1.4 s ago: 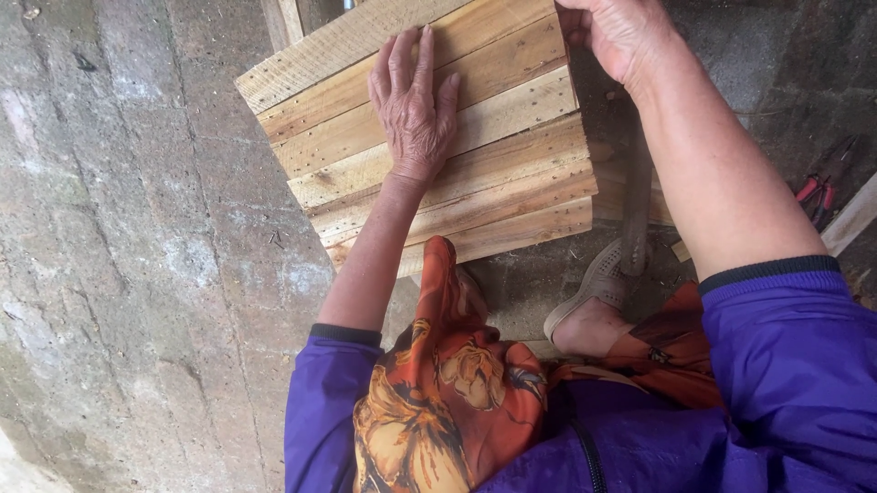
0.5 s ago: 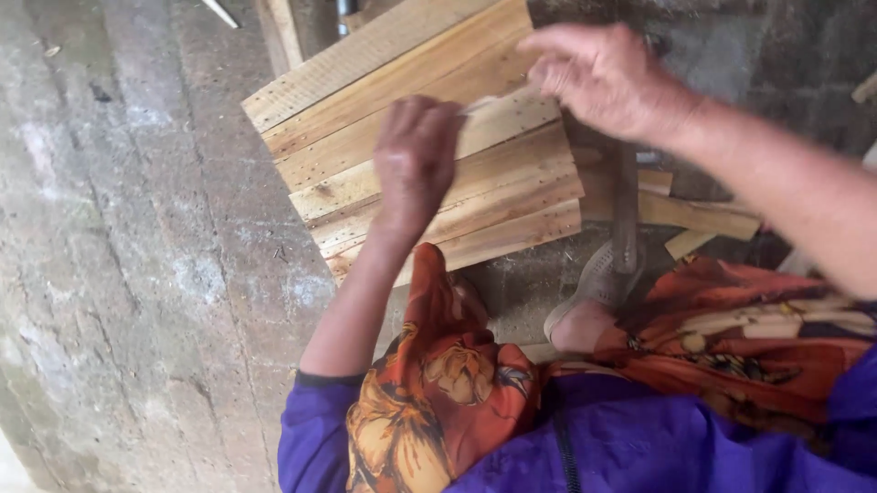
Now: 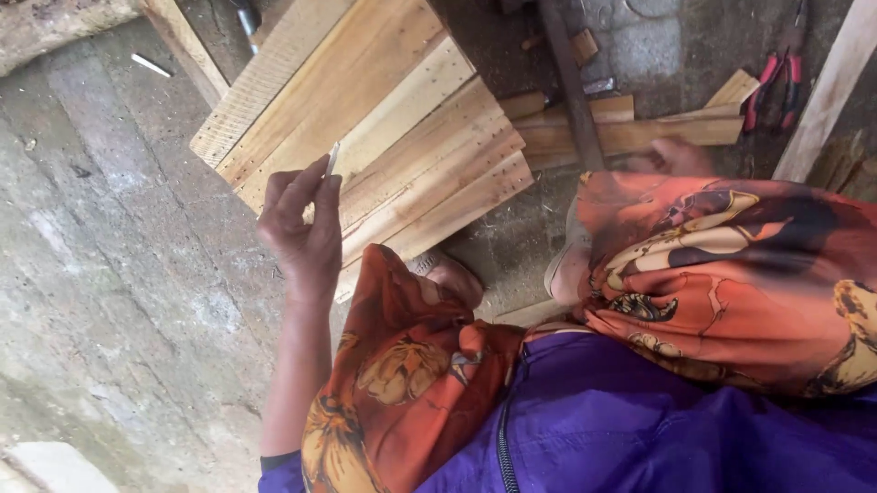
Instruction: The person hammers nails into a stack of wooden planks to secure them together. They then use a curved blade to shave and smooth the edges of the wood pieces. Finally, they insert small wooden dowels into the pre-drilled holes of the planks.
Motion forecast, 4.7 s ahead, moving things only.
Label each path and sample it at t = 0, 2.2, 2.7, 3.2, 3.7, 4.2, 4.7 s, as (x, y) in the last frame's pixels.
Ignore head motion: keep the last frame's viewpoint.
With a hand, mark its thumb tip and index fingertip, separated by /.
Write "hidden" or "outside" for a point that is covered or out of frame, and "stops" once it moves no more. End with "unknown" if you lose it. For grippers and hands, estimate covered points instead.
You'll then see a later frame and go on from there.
small wooden dowel: (329, 167) (212, 218) (320, 78) outside outside outside (34, 153)
left hand: (327, 175)/(331, 160) (210, 219)/(218, 223) outside outside outside outside (35, 168)/(56, 166)

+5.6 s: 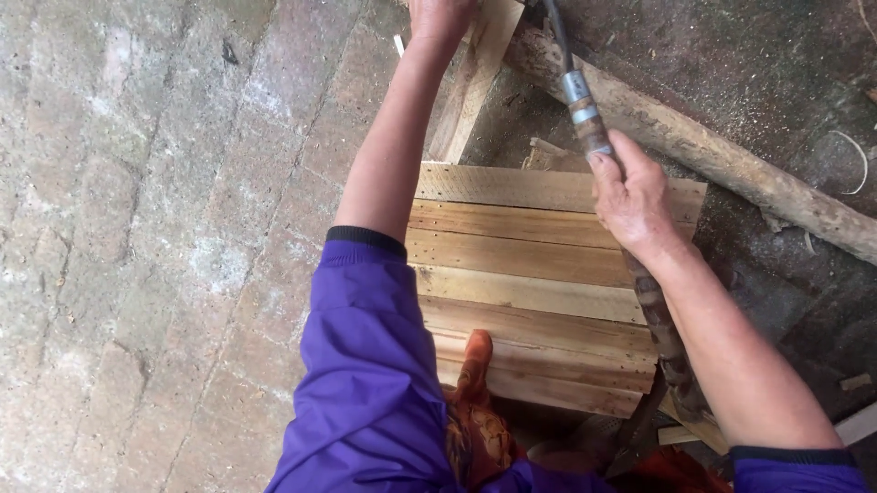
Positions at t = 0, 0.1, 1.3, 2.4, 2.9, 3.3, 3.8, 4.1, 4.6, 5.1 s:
small wooden dowel: hidden hidden (516, 418) (470, 455) (475, 479) (475, 472) (494, 448) (495, 451) outside (631, 471)
long-handled curved blade: (574, 82) (625, 82) outside outside (504, 489) outside outside outside outside outside
right hand: (600, 150)/(592, 125) (646, 173)/(637, 137) outside outside/(477, 413) outside/(491, 413) outside/(487, 428) outside/(490, 431) outside/(489, 436) outside/(509, 445) outside

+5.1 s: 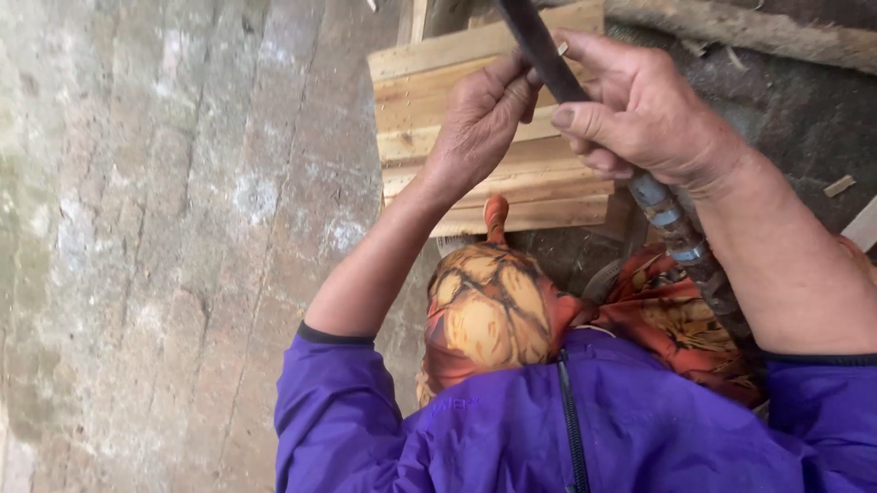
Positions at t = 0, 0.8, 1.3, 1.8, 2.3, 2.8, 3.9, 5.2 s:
small wooden dowel: (560, 51) (584, 68) (612, 81) (614, 106) hidden hidden (517, 159) (511, 157)
long-handled curved blade: (603, 144) (612, 160) (640, 179) (623, 197) (585, 187) (527, 216) (540, 234) (543, 226)
left hand: (535, 79)/(555, 66) (561, 72)/(580, 86) (608, 109)/(604, 98) (605, 125)/(590, 129) (569, 135)/(556, 155) (523, 157)/(497, 196) (501, 169)/(499, 194) (494, 165)/(503, 182)
right hand: (559, 128)/(536, 34) (583, 150)/(578, 45) (617, 153)/(605, 55) (588, 191)/(615, 74) (572, 180)/(553, 126) (527, 212)/(502, 170) (507, 214)/(515, 148) (513, 215)/(506, 148)

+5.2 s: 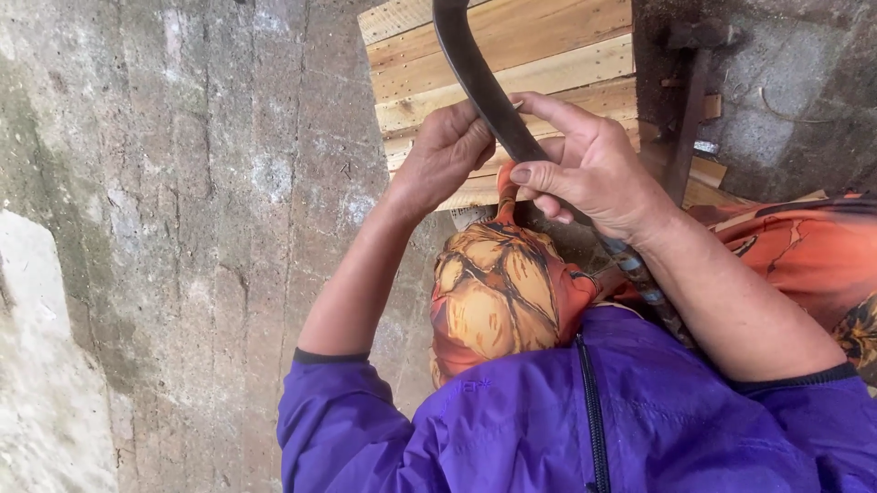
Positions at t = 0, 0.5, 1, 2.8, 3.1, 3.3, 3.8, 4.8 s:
nailed wooden plank panel: (504, 79) (504, 79) (504, 79) (504, 79) (504, 79) (504, 79) (504, 79) (478, 76)
small wooden dowel: (515, 105) (532, 135) (539, 93) (526, 102) (594, 62) (621, 29) outside outside
long-handled curved blade: (555, 185) (664, 121) (594, 187) hidden outside (859, 79) (807, 32) (807, 32)
left hand: (496, 118)/(510, 136) (519, 142)/(526, 128) (517, 107)/(543, 122) (531, 103)/(543, 89) (589, 71)/(598, 60) (613, 39)/(620, 33) outside outside
right hand: (517, 177)/(505, 97) (610, 74)/(604, 42) (543, 175)/(530, 88) unknown

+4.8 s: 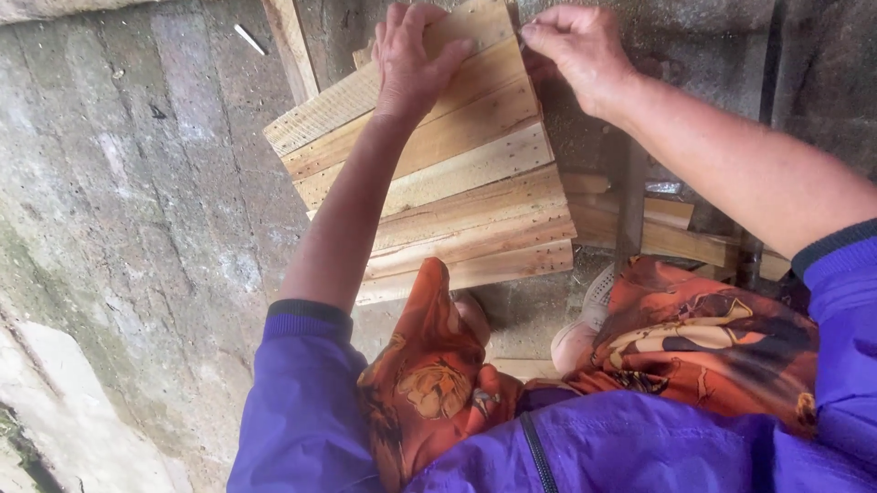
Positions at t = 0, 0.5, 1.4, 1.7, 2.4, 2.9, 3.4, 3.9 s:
nailed wooden plank panel: (432, 162) (428, 167) (426, 173) (419, 200) (404, 247) (414, 241) (417, 232) (420, 229)
small wooden dowel: (522, 37) (521, 51) (525, 58) (533, 84) (517, 127) (523, 128) (521, 119) (520, 111)
left hand: (472, 47)/(443, 21) (466, 52)/(439, 35) (459, 45)/(452, 29) (447, 60)/(448, 46) (429, 90)/(431, 74) (430, 88)/(431, 67) (432, 84)/(430, 58) (434, 82)/(431, 55)
right hand: (529, 39)/(527, 34) (521, 35)/(518, 32) (520, 60)/(518, 48) (533, 93)/(522, 77) (523, 139)/(525, 115) (527, 146)/(538, 123) (521, 131)/(532, 113) (516, 124)/(519, 99)

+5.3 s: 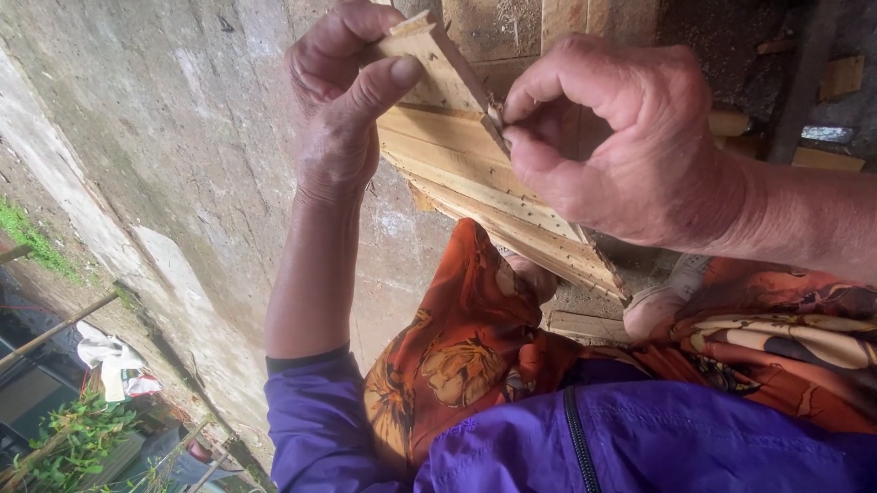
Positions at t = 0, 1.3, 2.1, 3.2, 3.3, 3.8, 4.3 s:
nailed wooden plank panel: (473, 164) (488, 141) (491, 144) (490, 146) (485, 144) (470, 153) (467, 152)
small wooden dowel: (496, 118) (520, 70) (529, 61) (534, 74) (545, 58) (549, 133) (563, 119)
left hand: (417, 71)/(403, 38) (429, 61)/(396, 17) (439, 65)/(407, 8) (430, 56)/(404, 13) (419, 58)/(394, 19) (461, 143)/(383, 34) (471, 132)/(363, 25)
right hand: (518, 136)/(520, 128) (537, 74)/(534, 58) (539, 46)/(536, 42) (553, 66)/(550, 52) (566, 34)/(562, 19) (545, 150)/(538, 142) (544, 152)/(555, 123)

